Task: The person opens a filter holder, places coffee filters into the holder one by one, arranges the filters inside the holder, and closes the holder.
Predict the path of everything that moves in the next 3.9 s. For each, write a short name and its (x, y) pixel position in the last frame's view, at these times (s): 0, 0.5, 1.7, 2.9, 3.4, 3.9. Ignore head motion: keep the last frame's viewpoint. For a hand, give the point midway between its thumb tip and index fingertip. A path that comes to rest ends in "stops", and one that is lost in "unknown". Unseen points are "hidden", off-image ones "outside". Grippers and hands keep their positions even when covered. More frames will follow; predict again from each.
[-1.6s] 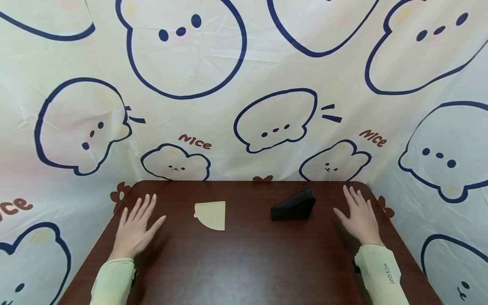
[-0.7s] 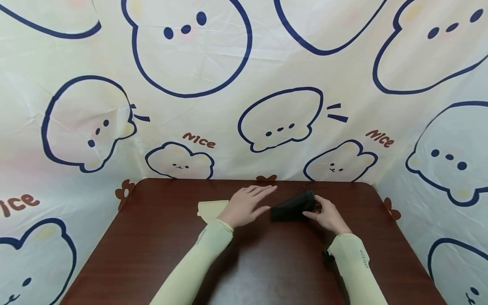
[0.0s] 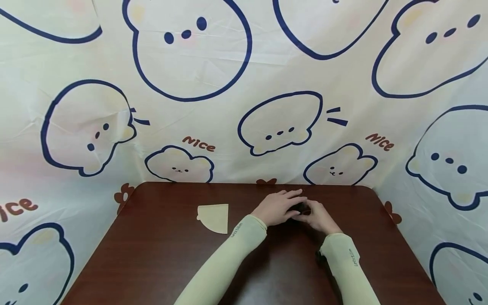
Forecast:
black filter holder with translucent hinged lid: (299, 209) (296, 211) (285, 213) stops
left hand: (298, 205) (295, 205) (268, 196) (241, 205) stops

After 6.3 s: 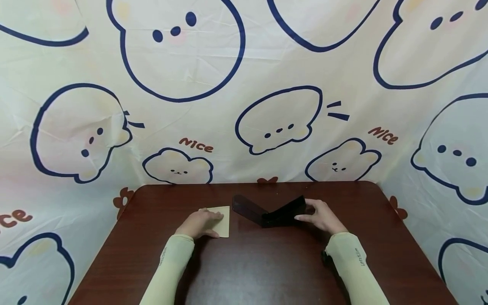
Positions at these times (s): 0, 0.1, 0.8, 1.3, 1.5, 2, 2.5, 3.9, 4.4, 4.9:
tan paper coffee filter: (220, 222) (221, 222) (220, 222) (218, 221) (218, 219) (217, 218) (217, 213) (228, 179) (256, 177) (276, 184)
left hand: (216, 227) (216, 227) (216, 222) (211, 219) (209, 218) (209, 216) (207, 212) (219, 180) (247, 177) (267, 183)

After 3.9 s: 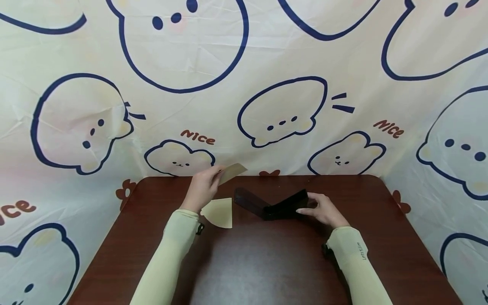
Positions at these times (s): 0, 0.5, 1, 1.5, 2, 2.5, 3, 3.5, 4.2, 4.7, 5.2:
tan paper coffee filter: (230, 173) (259, 172) (279, 180) (286, 187) (289, 191) (291, 195) (291, 199) (292, 199) (293, 199) (293, 199) (288, 201)
left hand: (221, 173) (249, 171) (270, 177) (278, 185) (282, 189) (284, 192) (285, 196) (284, 196) (286, 195) (287, 193) (281, 185)

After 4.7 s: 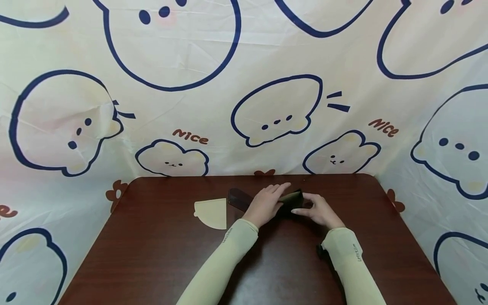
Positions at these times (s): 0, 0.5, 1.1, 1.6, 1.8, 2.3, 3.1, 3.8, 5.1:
left hand: (282, 194) (276, 185) (251, 172) (231, 172) (224, 174) (217, 206) (216, 213) stops

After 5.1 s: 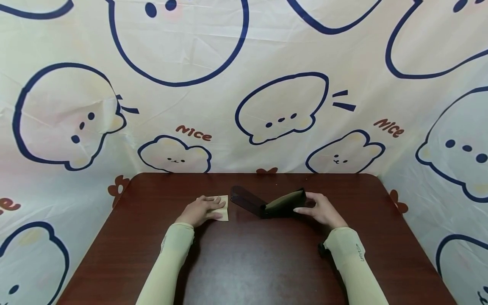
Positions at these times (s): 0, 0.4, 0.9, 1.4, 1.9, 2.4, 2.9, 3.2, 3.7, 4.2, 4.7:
left hand: (218, 209) (218, 208) (217, 207) (217, 207) (216, 219) (213, 214) (215, 212) (215, 211) (212, 214) (214, 217) (213, 213)

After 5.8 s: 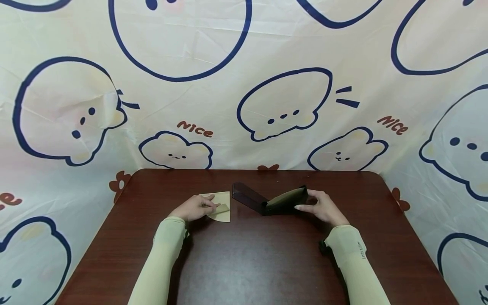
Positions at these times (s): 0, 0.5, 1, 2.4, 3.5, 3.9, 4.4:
tan paper coffee filter: (218, 207) (218, 203) (215, 196) (226, 166) (260, 164) (269, 170) (283, 181)
left hand: (212, 210) (212, 206) (210, 191) (216, 159) (252, 159) (261, 163) (278, 171)

